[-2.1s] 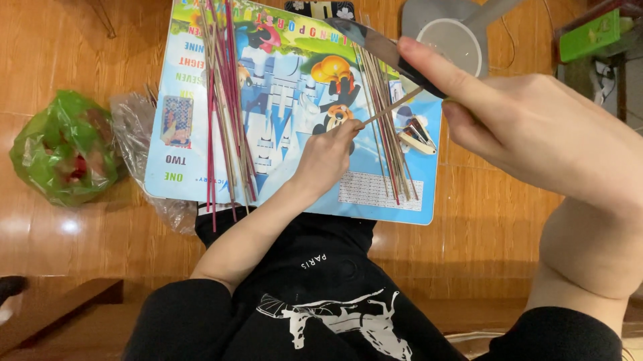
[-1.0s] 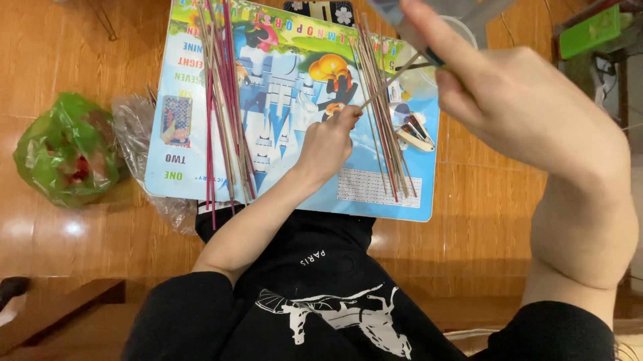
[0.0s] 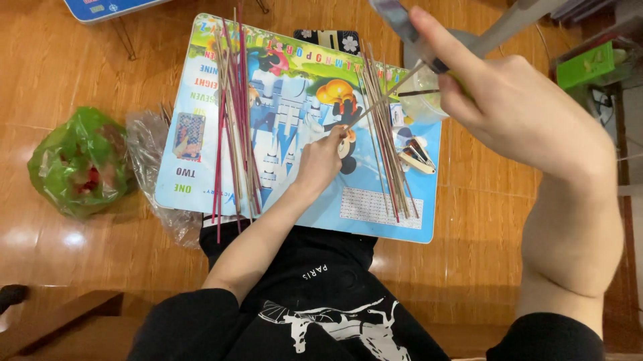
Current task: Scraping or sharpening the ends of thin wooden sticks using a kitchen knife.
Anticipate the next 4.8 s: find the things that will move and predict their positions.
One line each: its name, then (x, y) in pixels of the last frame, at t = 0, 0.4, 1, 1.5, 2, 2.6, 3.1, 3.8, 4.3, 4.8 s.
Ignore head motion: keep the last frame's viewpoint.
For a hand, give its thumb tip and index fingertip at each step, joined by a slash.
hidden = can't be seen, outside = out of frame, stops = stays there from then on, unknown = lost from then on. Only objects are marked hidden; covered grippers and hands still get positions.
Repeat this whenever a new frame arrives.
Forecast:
kitchen knife with green handle: (437, 64) (414, 69) (451, 66) (397, 93) (366, 98) hidden hidden (387, 114) (442, 174) (379, 153)
thin pale wooden stick: (380, 101) (374, 109) (388, 102) (373, 109) (361, 110) (362, 116) (346, 103) (257, 105) (354, 123) hidden
left hand: (335, 144)/(344, 126) (342, 149)/(347, 139) (337, 148)/(344, 133) (338, 149)/(343, 128) (376, 87)/(362, 60) (377, 114)/(369, 100) (360, 132)/(346, 116) (203, 115)/(184, 106) (328, 54)/(329, 64) (260, 98)/(256, 90)
right hand: (449, 89)/(427, 6) (439, 93)/(411, 14) (439, 93)/(413, 16) (409, 117)/(407, 33) (372, 123)/(392, 56) (359, 130)/(387, 72) (344, 121)/(366, 72) (382, 128)/(406, 87) (437, 183)/(464, 152) (375, 162)/(390, 128)

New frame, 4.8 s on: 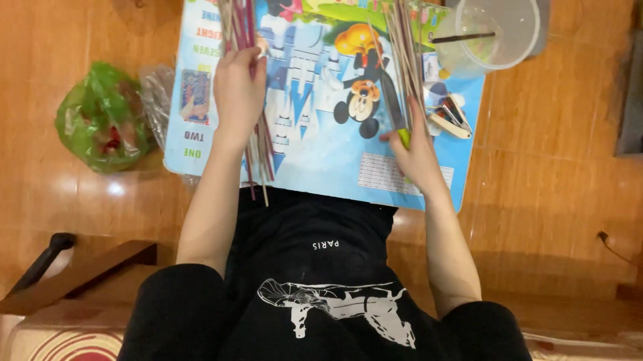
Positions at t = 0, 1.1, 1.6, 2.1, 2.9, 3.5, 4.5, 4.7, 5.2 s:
kitchen knife with green handle: (400, 124) (437, 55) (571, 19) (504, 46) (556, 80) (500, 78) (507, 80) (501, 74) (498, 79)
thin red-dyed wooden stick: hidden (349, 81) (406, 69) (321, 97) (401, 86) (414, 93) (417, 96) (414, 90) (412, 97)
left hand: (264, 60)/(260, 50) (337, 105)/(339, 87) (358, 118)/(360, 108) (294, 113)/(289, 71) (393, 102)/(389, 92) (405, 109)/(402, 99) (407, 114)/(405, 101) (411, 119)/(405, 81) (387, 118)/(396, 100)
right hand: (395, 135)/(416, 95) (410, 72)/(469, 17) (498, 13)/outside (497, 30)/(495, 7) (580, 81)/(581, 46) (518, 78)/(467, 68) (516, 76)/(472, 61) (516, 72)/(485, 83) (512, 73)/(492, 105)

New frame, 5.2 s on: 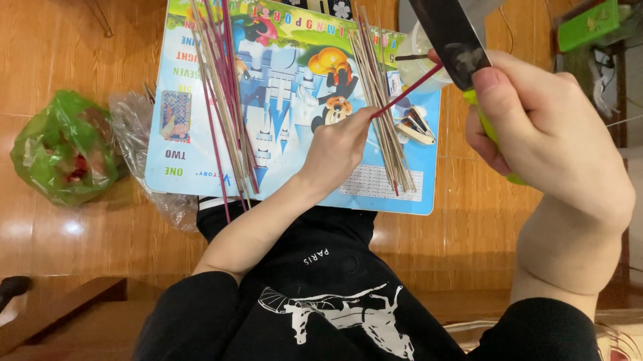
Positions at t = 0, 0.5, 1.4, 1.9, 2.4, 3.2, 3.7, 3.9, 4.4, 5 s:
kitchen knife with green handle: (469, 80) (469, 71) (460, 47) (455, 31) (486, 28) (473, 12) (471, 28) (469, 32) (493, 12) (516, 7)
thin red-dyed wooden stick: (390, 104) (391, 99) (375, 78) (378, 79) (388, 81) (388, 72) (385, 74) (381, 71) (395, 72) (395, 77)
left hand: (368, 125)/(375, 108) (360, 120)/(374, 106) (335, 126)/(342, 100) (329, 122)/(339, 103) (329, 124)/(338, 106) (328, 128)/(338, 106) (332, 122)/(337, 104) (333, 119)/(333, 98) (328, 124)/(336, 110) (320, 130)/(330, 116)
right hand: (481, 74)/(466, 103) (488, 72)/(464, 70) (463, 47)/(441, 53) (481, 34)/(460, 39) (502, 25)/(463, 19) (491, 26)/outside (483, 23)/(459, 20) (480, 23)/(464, 32) (465, 15)/outside (495, 37)/outside

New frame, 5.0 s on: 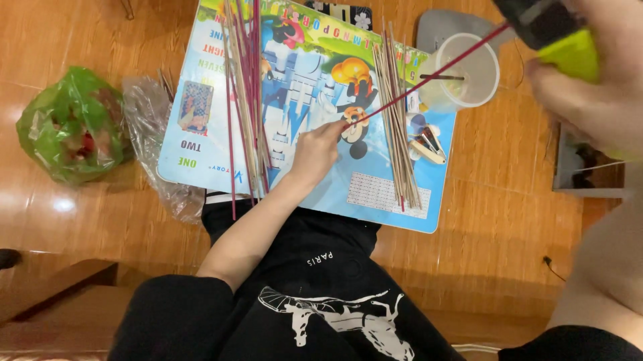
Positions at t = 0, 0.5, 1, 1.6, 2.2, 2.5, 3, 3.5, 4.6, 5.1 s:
kitchen knife with green handle: (555, 32) (525, 35) (517, 39) (534, 37) (519, 34) (514, 34) (522, 45) (493, 34) hidden (387, 83)
thin red-dyed wooden stick: (414, 88) (404, 93) (400, 78) (410, 86) (403, 71) (402, 71) (411, 79) (409, 67) (457, 21) (361, 43)
left hand: (335, 133)/(346, 120) (332, 133)/(343, 118) (336, 127)/(341, 113) (340, 125)/(348, 110) (335, 128)/(342, 111) (382, 105)/(371, 60) (378, 102)/(385, 86) (376, 98)/(386, 84) (427, 41)/(443, 0) unknown
right hand: (531, 59)/(510, 15) (519, 65)/(499, 13) (506, 68)/outside (532, 57)/(519, 11) (515, 62)/(493, 16) (504, 60)/(485, 12) (500, 63)/(492, 14) (486, 75)/(481, 22) (379, 91)/(380, 79) (383, 115)/(395, 72)

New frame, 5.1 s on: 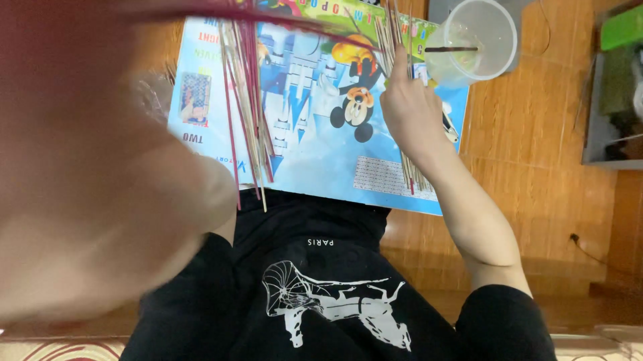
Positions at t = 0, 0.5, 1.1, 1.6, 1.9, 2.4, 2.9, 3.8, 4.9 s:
kitchen knife with green handle: (400, 62) (461, 187) (422, 98) (410, 114) (397, 114) (390, 119) (482, 58) (465, 89) (514, 74)
thin red-dyed wooden stick: (367, 20) (339, 28) (411, 100) stops
thin red-dyed wooden stick: hidden hidden hidden hidden hidden (220, 90) (377, 87) (397, 98) (429, 68)
right hand: (395, 97)/(410, 50) (447, 193)/(453, 172) (405, 108)/(429, 81) (399, 125)/(419, 90) (390, 123)/(408, 89) (382, 131)/(404, 96) (462, 56)/(481, 9) (439, 115)/(426, 70) (516, 73)/(486, 46)

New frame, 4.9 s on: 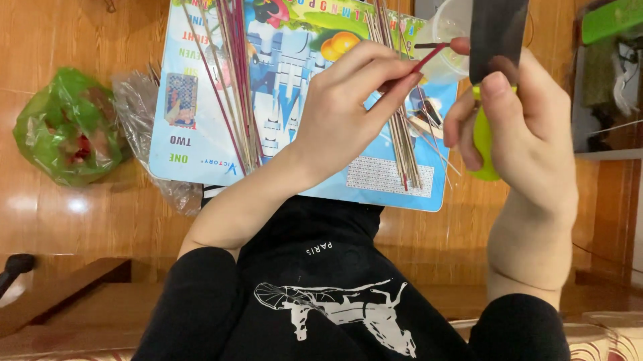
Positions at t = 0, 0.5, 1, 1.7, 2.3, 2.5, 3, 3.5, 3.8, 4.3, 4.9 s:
kitchen knife with green handle: (493, 74) (481, 80) (485, 80) (484, 79) (496, 75) (495, 70) outside outside outside (539, 79) (400, 39)
thin red-dyed wooden stick: (410, 72) (415, 92) (414, 95) (413, 97) (414, 97) (404, 100) (411, 48) (385, 45) (390, 29) (385, 34) (387, 44)
left hand: (412, 79)/(413, 66) (422, 97)/(416, 88) (424, 97)/(418, 90) (426, 101)/(419, 92) (427, 100)/(417, 92) (402, 122)/(400, 76) (380, 80)/(389, 56) (361, 86)/(361, 51) (341, 84)/(347, 53) (346, 88)/(352, 60) (348, 80)/(351, 60)
right hand: (495, 74)/(464, 47) (488, 82)/(448, 60) (489, 82)/(448, 58) (490, 75)/(449, 57) (487, 81)/(476, 102) (487, 75)/(473, 90) outside/(491, 24) outside/(460, 13) outside outside/(492, 32) (391, 63)/outside

